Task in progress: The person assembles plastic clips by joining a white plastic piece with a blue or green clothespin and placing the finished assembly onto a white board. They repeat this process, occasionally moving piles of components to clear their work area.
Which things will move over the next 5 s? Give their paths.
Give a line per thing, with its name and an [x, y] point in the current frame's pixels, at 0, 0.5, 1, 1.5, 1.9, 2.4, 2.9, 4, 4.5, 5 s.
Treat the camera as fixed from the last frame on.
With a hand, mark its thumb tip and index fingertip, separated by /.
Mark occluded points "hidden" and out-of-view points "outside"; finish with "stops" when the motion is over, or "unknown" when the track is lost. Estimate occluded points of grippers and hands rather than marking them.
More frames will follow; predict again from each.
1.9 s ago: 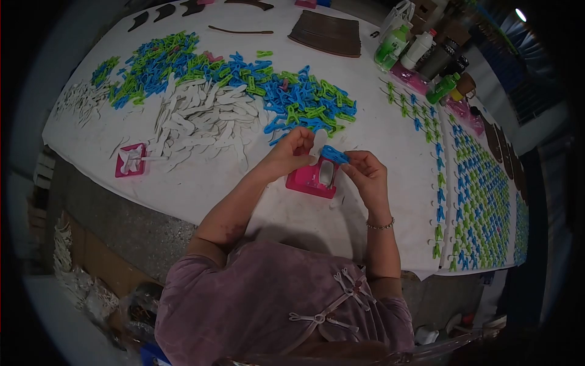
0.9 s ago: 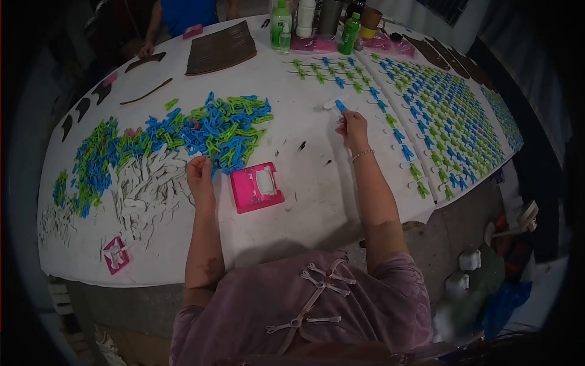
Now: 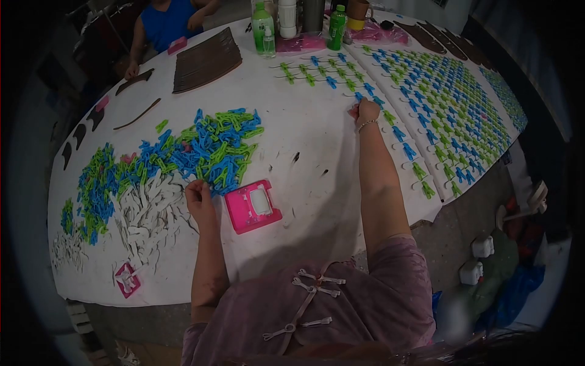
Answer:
white plastic piece: hidden hidden hidden hidden hidden [198, 186] [236, 196] [252, 201] [258, 190] [252, 195]
left hand: [204, 185]/[202, 181] [204, 185]/[201, 182] [171, 205]/[167, 201] [182, 195]/[179, 186] [169, 187]/[169, 183] [176, 179]/[175, 173] [216, 193]/[215, 189] [241, 207]/[239, 204] [254, 205]/[252, 202] [248, 205]/[242, 198]
right hand: [363, 98]/[359, 100] [328, 120]/[329, 121] [315, 128]/[315, 127] [315, 130]/[316, 129] [316, 132]/[317, 132] [306, 131]/[305, 131] [251, 199]/[245, 193] [269, 197]/[264, 194] [265, 190]/[253, 179] [254, 204]/[246, 185]

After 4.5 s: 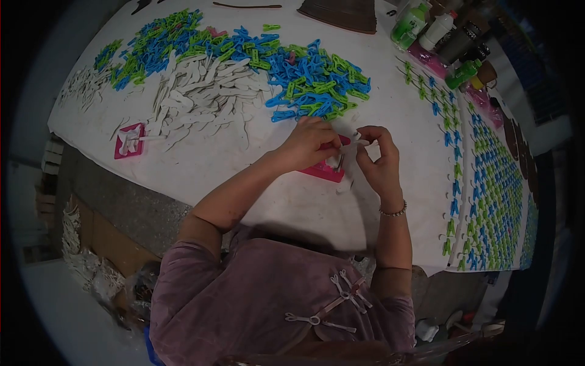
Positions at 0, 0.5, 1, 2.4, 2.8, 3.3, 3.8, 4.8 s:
white plastic piece: [352, 144] [344, 144] [334, 147] [322, 117] [315, 118] [319, 127] [321, 135] [424, 119]
green clothespin: hidden hidden hidden hidden [349, 100] [365, 123] [338, 144] [430, 126]
left hand: [333, 153]/[334, 150] [334, 150]/[335, 140] [322, 147]/[326, 135] [319, 133]/[321, 116] [312, 133]/[317, 117] [315, 143]/[316, 123] [317, 146]/[318, 125] [288, 102]/[286, 97]
right hand: [360, 149]/[361, 132] [338, 153]/[343, 131] [347, 158]/[346, 145] [356, 119]/[351, 110] [354, 113]/[349, 106] [369, 131]/[373, 121] [345, 158]/[349, 142] [429, 129]/[425, 127]

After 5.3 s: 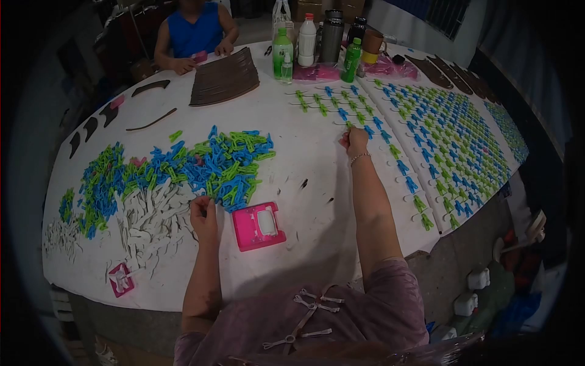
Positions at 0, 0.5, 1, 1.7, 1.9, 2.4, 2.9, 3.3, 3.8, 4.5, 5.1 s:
white plastic piece: [343, 124] [326, 134] hidden hidden hidden hidden hidden hidden hidden hidden hidden
white plastic piece: hidden hidden hidden [188, 234] [189, 235] [242, 217] [249, 217] [255, 222] [263, 222] [267, 211] [256, 222]
left hand: [211, 201]/[207, 199] [209, 201]/[206, 200] [189, 201]/[187, 200] [194, 233]/[182, 227] [189, 231]/[185, 223] [232, 214]/[225, 204] [243, 220]/[240, 213] [241, 227]/[239, 223] [249, 228]/[247, 225] [262, 223]/[260, 221] [246, 224]/[241, 216]
right hand: [351, 126]/[347, 129] [285, 156]/[305, 167] outside [256, 306]/[242, 308] [251, 233]/[239, 231] [254, 226]/[251, 219] [268, 219]/[264, 214] [272, 221]/[267, 216] [278, 222]/[272, 217] [268, 220]/[261, 201] [266, 224]/[259, 210]

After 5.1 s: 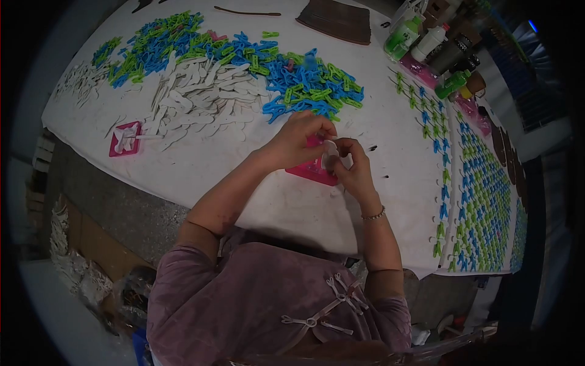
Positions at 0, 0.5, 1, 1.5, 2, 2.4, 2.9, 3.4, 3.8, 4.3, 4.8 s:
white plastic piece: [332, 151] [335, 155] [351, 155] [323, 128] [320, 132] [323, 137] [351, 111] [407, 110] [411, 109] hidden hidden
green clothespin: hidden hidden hidden [337, 118] [348, 137] [332, 145] [371, 113] [416, 115] stops
left hand: [326, 147]/[330, 136] [321, 155]/[325, 144] [337, 162]/[342, 151] [317, 145]/[315, 127] [313, 151]/[313, 127] [316, 155]/[316, 131] [318, 140]/[318, 119] [306, 119]/[303, 113] [305, 119]/[302, 114] [306, 120]/[302, 115] [260, 94]/[260, 82]
right hand: [333, 160]/[335, 143] [347, 166]/[347, 152] [363, 160]/[365, 140] [343, 124]/[344, 116] [359, 147]/[365, 142] [343, 157]/[353, 150] [369, 135]/[371, 135] [413, 118]/[410, 118] [416, 117]/[414, 118] [396, 117]/[394, 118] [366, 140]/[365, 140]

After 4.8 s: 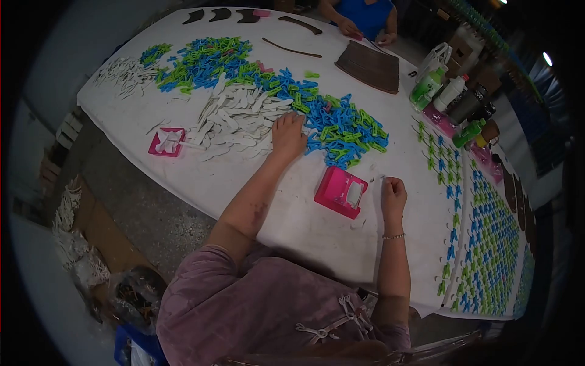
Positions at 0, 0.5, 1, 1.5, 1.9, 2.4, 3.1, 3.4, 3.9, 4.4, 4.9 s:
white plastic piece: hidden [317, 129] [360, 182] [356, 183] [361, 190] [374, 188] [362, 188] [359, 185] [362, 190] [374, 187] [351, 162]
left hand: [301, 129]/[302, 118] [316, 117]/[317, 110] [357, 171]/[361, 165] [346, 175]/[349, 171] [347, 186]/[349, 183] [355, 190]/[356, 187] [359, 187]/[361, 177] [353, 186]/[357, 176] [348, 191]/[354, 182] [363, 194]/[367, 183] [345, 174]/[343, 158]
right hand: [387, 181]/[386, 181] [395, 182]/[397, 180] [365, 193]/[365, 187] [361, 191]/[362, 185] [369, 200]/[369, 193] [381, 190]/[383, 181] [359, 190]/[365, 178] [359, 194]/[364, 183] [366, 199]/[368, 189] [382, 193]/[384, 178] [361, 158]/[366, 160]

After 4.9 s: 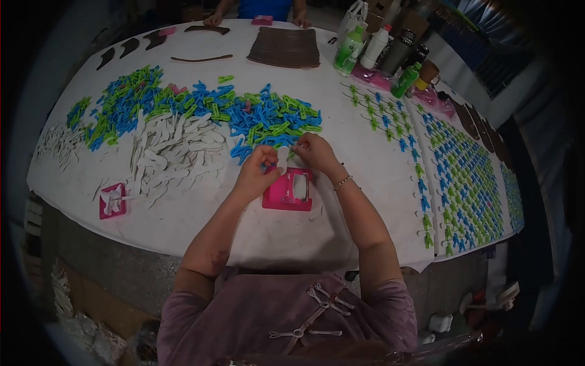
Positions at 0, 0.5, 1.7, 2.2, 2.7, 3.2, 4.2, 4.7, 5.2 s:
white plastic piece: [282, 159] [279, 161] [308, 140] [345, 110] [352, 106] [354, 107] hidden hidden hidden
blue clothespin: [295, 145] [308, 158] [318, 145] [352, 113] [358, 111] stops
white plastic piece: hidden hidden hidden hidden hidden hidden hidden [271, 158] [294, 173]
left hand: [282, 172]/[275, 157] [276, 174]/[271, 157] [279, 170]/[276, 148] [259, 149]/[255, 139] [260, 148]/[256, 140] [260, 147]/[256, 140] [219, 140]/[218, 134] [258, 139]/[263, 135] [287, 167]/[286, 162]
right hand: [296, 148]/[302, 147] [318, 162]/[324, 156] [329, 152]/[330, 151] [355, 115]/[352, 117] [359, 112]/[358, 114] [348, 121]/[346, 123] [332, 157]/[330, 155] [301, 170]/[299, 160] [304, 181]/[302, 176]

